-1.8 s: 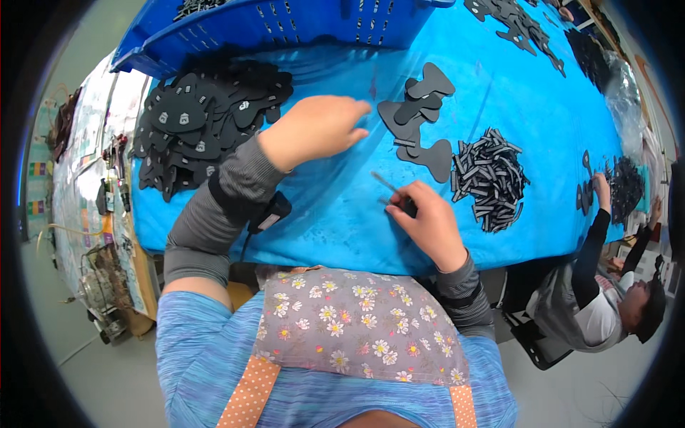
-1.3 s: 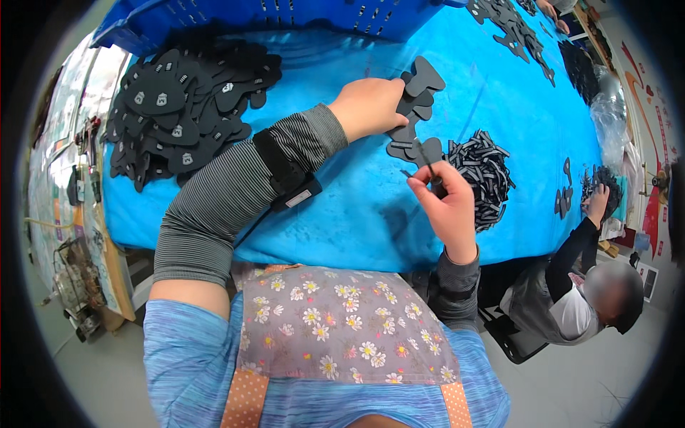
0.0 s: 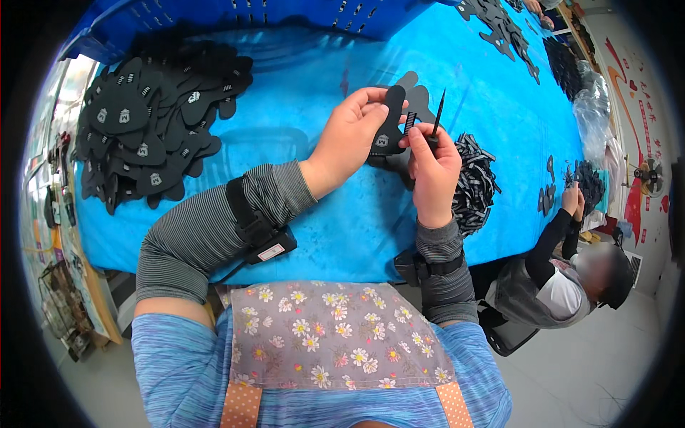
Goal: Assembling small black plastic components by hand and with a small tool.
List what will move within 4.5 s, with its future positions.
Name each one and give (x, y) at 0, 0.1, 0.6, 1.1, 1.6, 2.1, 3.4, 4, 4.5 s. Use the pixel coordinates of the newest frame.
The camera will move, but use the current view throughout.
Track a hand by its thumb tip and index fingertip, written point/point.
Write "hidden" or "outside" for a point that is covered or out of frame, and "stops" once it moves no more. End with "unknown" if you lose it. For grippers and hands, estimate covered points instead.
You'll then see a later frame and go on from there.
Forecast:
small black screwdriver: (436, 126) (431, 127) (431, 132) (422, 130) (396, 126) (393, 128) (428, 129) (423, 132) (428, 138)
black T-shaped piece with shield logo: (389, 124) (389, 126) (399, 132) (392, 133) (377, 120) (371, 121) (395, 143) (391, 160) (394, 165)
short black-and-white striped strip: (410, 122) (404, 123) (405, 125) (399, 133) hidden hidden (403, 134) (403, 147) (403, 148)
left hand: (383, 103)/(396, 97) (385, 107)/(396, 101) (398, 122)/(405, 112) (396, 120)/(408, 114) (378, 98)/(390, 90) (379, 103)/(390, 85) (399, 117)/(415, 117) (407, 118)/(407, 140) (408, 114)/(412, 140)
right hand: (416, 130)/(415, 131) (410, 131)/(410, 133) (409, 133)/(406, 129) (408, 133)/(399, 130) (398, 137)/(382, 135) (394, 141)/(382, 134) (409, 135)/(406, 134) (403, 145)/(403, 139) (406, 147)/(404, 141)

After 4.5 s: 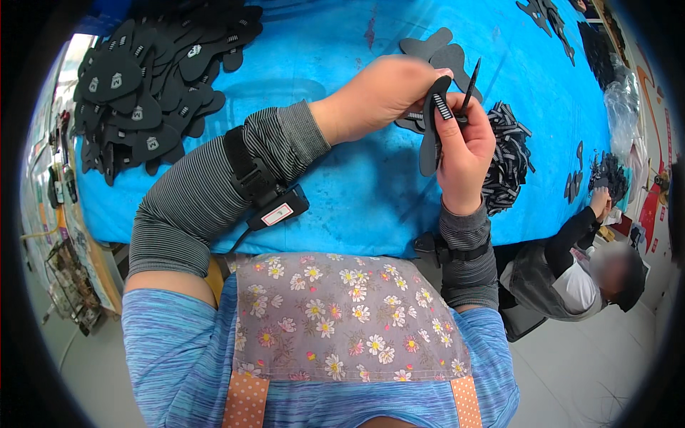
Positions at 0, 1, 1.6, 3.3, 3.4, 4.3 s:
small black screwdriver: (467, 101) (473, 105) (478, 95) (470, 95) (472, 93) (417, 83)
black T-shaped piece with shield logo: (430, 126) (434, 134) (423, 113) (430, 75) (428, 71) (401, 45)
short black-and-white striped strip: (443, 107) (444, 115) (449, 107) (441, 65) (437, 59) (408, 46)
left hand: (446, 71)/(449, 100) (444, 89)/(441, 109) (442, 83)/(432, 102) (432, 78)/(444, 69) (431, 72)/(443, 66) (408, 50)/(419, 38)
right hand: (441, 108)/(438, 102) (444, 117)/(442, 102) (456, 101)/(455, 93) (457, 90)/(443, 84) (459, 90)/(443, 84) (423, 97)/(401, 94)

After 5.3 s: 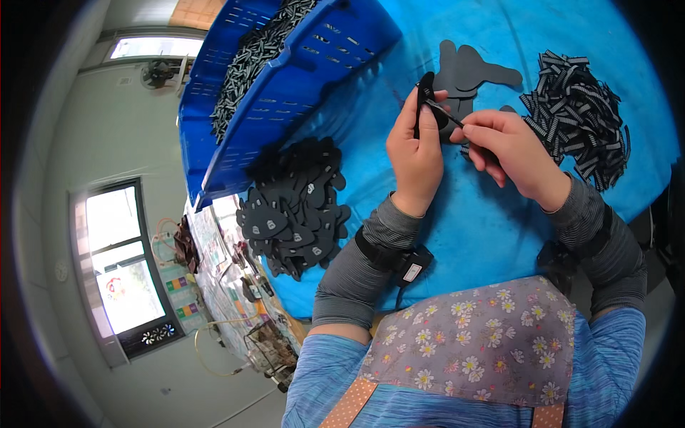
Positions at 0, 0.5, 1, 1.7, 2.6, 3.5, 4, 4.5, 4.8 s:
small black screwdriver: (457, 123) (459, 127) (455, 128) (459, 130) (506, 91) (489, 98) (489, 106) (496, 101) (499, 101)
black T-shaped piece with shield logo: (423, 104) (423, 106) (420, 108) (429, 120) (450, 118) (453, 145) (453, 149) (457, 143) (458, 144)
short black-and-white striped strip: (426, 98) (426, 93) (421, 93) hidden (448, 97) (462, 115) stops
left hand: (428, 107)/(428, 85) (424, 110)/(420, 85) (420, 113)/(415, 85) (435, 114)/(432, 85) (440, 113)/(431, 93) (449, 118)/(455, 113) (450, 120)/(451, 116) (443, 119)/(457, 114) (447, 122)/(458, 112)
right hand: (467, 127)/(458, 144) (469, 129)/(457, 147) (467, 131)/(455, 146) (466, 129)/(458, 145) (474, 106)/(479, 108) (474, 110)/(474, 118) (473, 114)/(474, 126) (475, 115)/(476, 117) (476, 115)/(477, 117)

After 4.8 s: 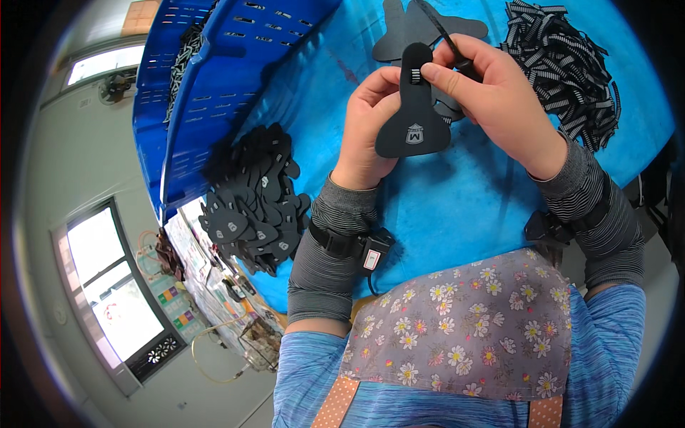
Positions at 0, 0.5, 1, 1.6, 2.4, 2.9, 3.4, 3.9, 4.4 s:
small black screwdriver: (458, 56) (445, 62) (443, 66) (447, 64) (460, 64) (477, 55) (501, 94) (530, 170) (513, 149)
black T-shaped piece with shield logo: (414, 111) (415, 112) (416, 116) (416, 116) (431, 103) (426, 109) (392, 96) (400, 110) (379, 107)
short black-and-white striped strip: (415, 76) (417, 77) (417, 79) (417, 82) (431, 90) (431, 87) (422, 108) (433, 132) (421, 130)
left hand: (399, 87)/(412, 74) (404, 89)/(405, 79) (410, 90)/(408, 81) (409, 91)/(411, 79) (421, 104)/(423, 94) (431, 102)/(423, 100) (368, 108)/(386, 96) (374, 120)/(387, 118) (357, 120)/(374, 119)
right hand: (430, 74)/(433, 77) (429, 84)/(430, 90) (426, 87)/(432, 94) (428, 87)/(436, 95) (439, 61)/(440, 76) (437, 71)/(452, 79) (445, 114)/(429, 77) (457, 141)/(459, 138) (455, 132)/(448, 126)

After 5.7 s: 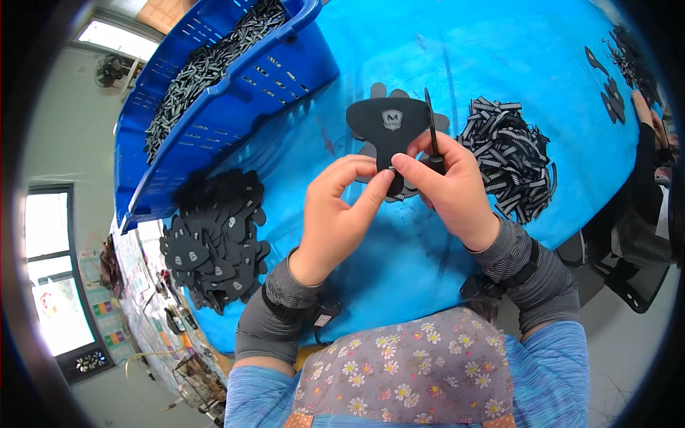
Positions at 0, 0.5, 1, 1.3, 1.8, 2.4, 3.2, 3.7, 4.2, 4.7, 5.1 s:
small black screwdriver: (435, 148) (434, 150) (388, 168) (387, 174) (387, 165) (384, 169) (460, 137) (473, 140) (473, 136) (420, 181) (431, 168)
black T-shaped piece with shield logo: (391, 137) (401, 126) (359, 113) (356, 114) (405, 134) (360, 111) (397, 140) (407, 137) (412, 132) (393, 152) (402, 131)
short black-and-white striped strip: (392, 171) (390, 158) (342, 146) (342, 151) (385, 164) (343, 148) (375, 171) (381, 166) (390, 157) hidden hidden
left hand: (383, 174)/(379, 172) (371, 171)/(375, 159) (327, 163)/(327, 162) (328, 165)/(327, 166) (371, 178)/(365, 175) (331, 160)/(326, 162) (358, 173)/(360, 170) (368, 172)/(382, 166) (356, 169)/(374, 167) (391, 161)/(394, 180) (391, 161)/(402, 163)
right hand: (399, 162)/(406, 160) (414, 141)/(411, 154) (391, 177)/(391, 194) (391, 184)/(388, 193) (392, 180)/(390, 187) (391, 182)/(395, 188) (421, 149)/(416, 152) (430, 144)/(432, 153) (439, 134)/(433, 140) (406, 152)/(407, 170) (422, 131)/(421, 148)

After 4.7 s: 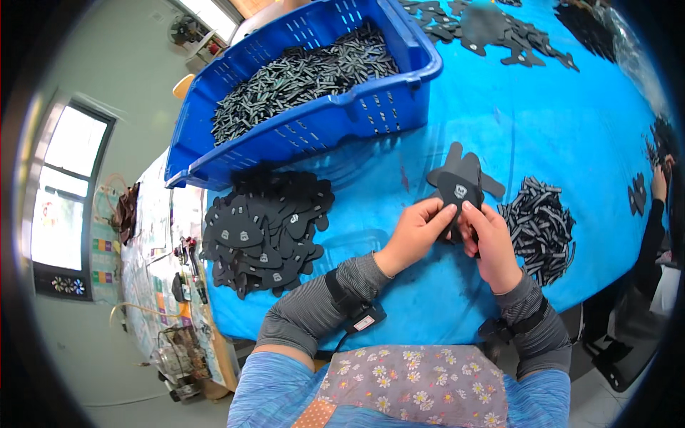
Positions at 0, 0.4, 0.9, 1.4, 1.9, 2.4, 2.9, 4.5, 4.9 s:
small black screwdriver: (471, 230) (481, 221) (502, 197) (501, 200) (458, 228) (431, 228) (428, 238) (487, 204) (487, 206)
black T-shaped piece with shield logo: (456, 201) (467, 186) (474, 184) (471, 189) (444, 194) (404, 187) (413, 202) (450, 220) (439, 213)
short black-and-white striped strip: hidden hidden hidden hidden (428, 209) (415, 216) (401, 223) (428, 224) (420, 209)
left hand: (452, 208)/(449, 224) (452, 207)/(458, 211) (460, 201)/(465, 202) (453, 199)/(460, 205) (421, 216)/(428, 217) (393, 218)/(393, 220) (390, 227)/(393, 229) (415, 229)/(421, 230) (393, 226)/(393, 213)
right hand: (467, 204)/(463, 218) (483, 190)/(478, 204) (489, 188)/(482, 201) (484, 190)/(481, 205) (458, 204)/(456, 219) (438, 233)/(438, 236) (437, 244)/(436, 246) (466, 210)/(466, 213) (465, 221)/(467, 211)

